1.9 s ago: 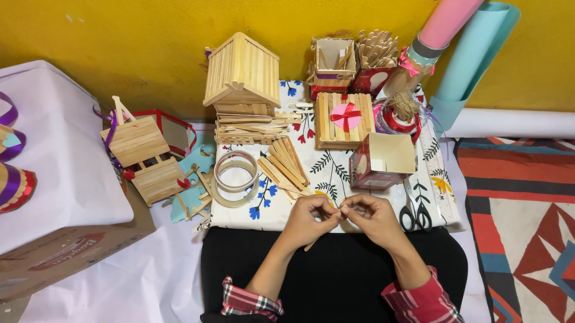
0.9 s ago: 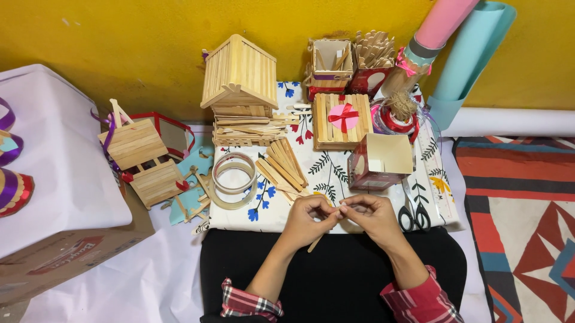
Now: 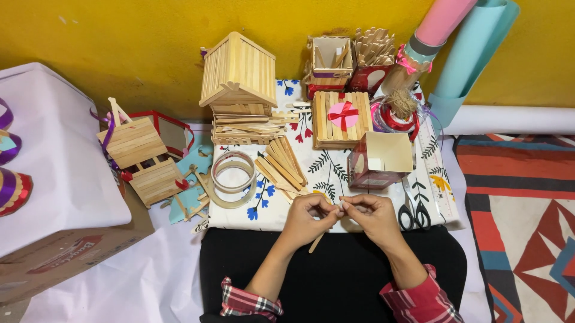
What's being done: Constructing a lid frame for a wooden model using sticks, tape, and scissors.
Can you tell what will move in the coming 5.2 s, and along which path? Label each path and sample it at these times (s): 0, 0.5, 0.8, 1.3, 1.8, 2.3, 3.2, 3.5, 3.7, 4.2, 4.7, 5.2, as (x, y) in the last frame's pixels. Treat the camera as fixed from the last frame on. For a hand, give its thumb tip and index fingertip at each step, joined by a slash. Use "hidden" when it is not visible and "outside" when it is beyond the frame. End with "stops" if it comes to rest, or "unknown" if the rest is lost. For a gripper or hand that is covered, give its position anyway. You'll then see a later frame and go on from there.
wooden craft stick: (324, 231) (324, 231) (324, 230) (326, 227) (325, 226) (328, 214) (367, 217) (388, 189) (390, 187) (391, 182) (332, 170) (324, 178)
open red cardboard bulb box: (381, 160) (381, 160) (381, 160) (381, 160) (381, 160) (381, 160) (381, 160) (381, 160) (366, 155) (333, 167) stops
left hand: (337, 213)/(334, 213) (338, 214)/(335, 212) (338, 212)/(335, 210) (336, 208)/(333, 206) (337, 210)/(334, 207) (332, 198)/(331, 197) (373, 207)/(371, 200) (366, 189)/(370, 145) (356, 176)/(356, 170) (317, 171)/(316, 172) (307, 170)/(313, 173) (307, 184)/(313, 167)
right hand: (342, 206)/(341, 200) (341, 208)/(342, 199) (340, 208)/(343, 199) (341, 201)/(343, 197) (345, 198)/(343, 202) (364, 203)/(364, 201) (364, 221)/(363, 222) (384, 196)/(383, 198) (386, 196)/(384, 195) (388, 193)/(386, 190) (347, 184)/(343, 181) (341, 189)/(339, 183)

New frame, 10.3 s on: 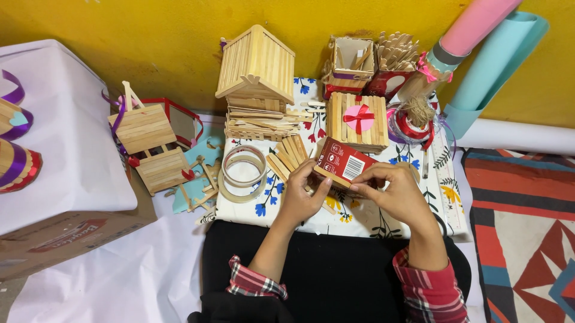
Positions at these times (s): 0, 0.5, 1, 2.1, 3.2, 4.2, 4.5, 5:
wooden craft stick: (338, 179) (340, 181) (341, 181) (340, 183) (339, 194) (347, 158) (342, 160) (362, 177)
open red cardboard bulb box: (347, 168) (348, 168) (347, 168) (346, 170) (348, 179) (361, 161) (360, 161) (366, 171)
left hand: (330, 179)/(331, 172) (330, 179)/(331, 173) (331, 179)/(330, 170) (329, 179)/(330, 171) (328, 182)/(330, 174) (337, 184)/(331, 157) (341, 186)/(328, 156) (353, 201)/(339, 161)
right hand: (355, 189)/(355, 183) (372, 197)/(372, 189) (372, 198)/(371, 192) (365, 202)/(369, 195) (369, 194)/(374, 157) (354, 191)/(360, 161) (353, 193)/(367, 153) (370, 168)/(393, 135)

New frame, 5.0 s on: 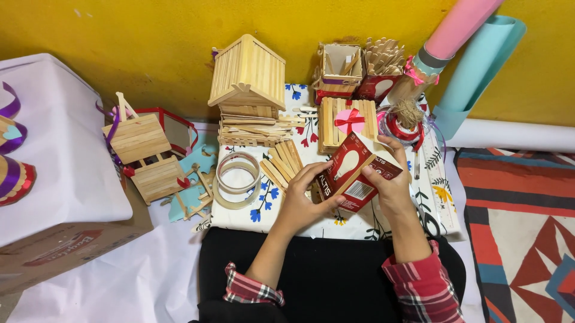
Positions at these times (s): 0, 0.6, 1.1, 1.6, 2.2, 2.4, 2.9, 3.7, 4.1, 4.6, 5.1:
wooden craft stick: (353, 178) (340, 182) stops
open red cardboard bulb box: (358, 172) (359, 164) stops
white tape roll: (239, 172) (239, 172) (239, 172) (239, 172) (235, 168) (237, 165) (297, 182) (316, 191) (331, 200) (350, 208) (360, 207)
black-handled scissors: (411, 220) (411, 220) (411, 220) (411, 220) (411, 220) (411, 220) (411, 220) (411, 220) (411, 220) (418, 208) (417, 206)
left hand: (346, 202)/(332, 163) (317, 184)/(308, 164) (330, 188)/(328, 176) (309, 191)/(310, 183) (247, 187)/(248, 188) (248, 178)/(245, 175) (293, 216)/(299, 203) (327, 215)/(325, 187) (345, 223)/(340, 196) (361, 224)/(360, 206) (363, 221)/(362, 208)
right hand: (362, 169)/(383, 137) (347, 182)/(375, 141) (354, 192)/(372, 138) (360, 191)/(403, 122) (401, 162)/(423, 147) (371, 177)/(377, 175) (323, 203)/(330, 174) (335, 202)/(338, 198) (347, 208)/(352, 203) (408, 225)/(411, 221) (420, 225)/(429, 228)

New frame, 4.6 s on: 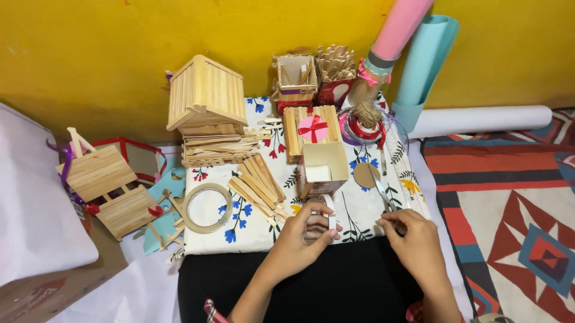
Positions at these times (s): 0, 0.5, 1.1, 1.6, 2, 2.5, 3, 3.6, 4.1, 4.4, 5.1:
white tape roll: (322, 218) (332, 215) (333, 219) (328, 218) (332, 224) (332, 225) (326, 226) (314, 229) (301, 223) (287, 222) (218, 181)
black-handled scissors: (389, 206) (386, 204) (389, 235) (385, 227) (380, 223) (376, 222) (378, 216) (365, 206) stops
left hand: (335, 233)/(332, 214) (338, 228)/(336, 214) (338, 227)/(336, 211) (336, 225)/(332, 208) (340, 228)/(340, 209) (341, 230)/(340, 212) (333, 234)/(334, 216) (319, 233)/(316, 205) (308, 227)/(304, 200) (298, 225)/(291, 192) (230, 203)/(228, 173)
right hand: (382, 224)/(385, 220) (394, 222)/(404, 223) (397, 267)/(420, 250) (403, 251)/(415, 233) (400, 246)/(412, 228) (393, 245)/(409, 228) (399, 231)/(399, 213) (376, 211)/(373, 208) (313, 206)/(313, 200) (299, 205)/(299, 196) (271, 202)/(273, 194)

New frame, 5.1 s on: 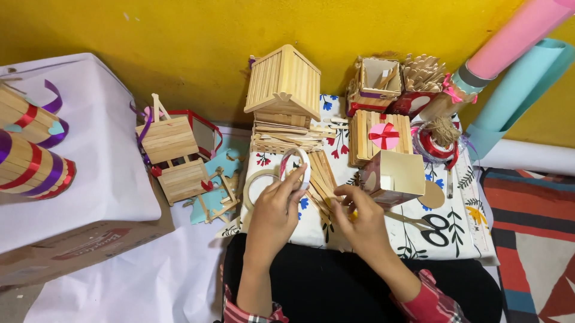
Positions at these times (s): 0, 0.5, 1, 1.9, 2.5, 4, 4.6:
white tape roll: (295, 169) (280, 167) stops
wooden craft stick: hidden (326, 191) (344, 197) (322, 206) (329, 197) (368, 210) (356, 215)
left hand: (299, 192)/(303, 163) (288, 188)/(297, 174) (315, 192)/(314, 189) (296, 205)/(293, 201) (313, 191)/(307, 176) (363, 223)/(361, 219) (357, 217)/(347, 210)
right hand: (333, 200)/(337, 192) (336, 200)/(338, 190) (352, 211)/(363, 206) (343, 213)/(348, 200) (353, 218)/(362, 205) (369, 217)/(375, 217) (360, 218)/(364, 211)

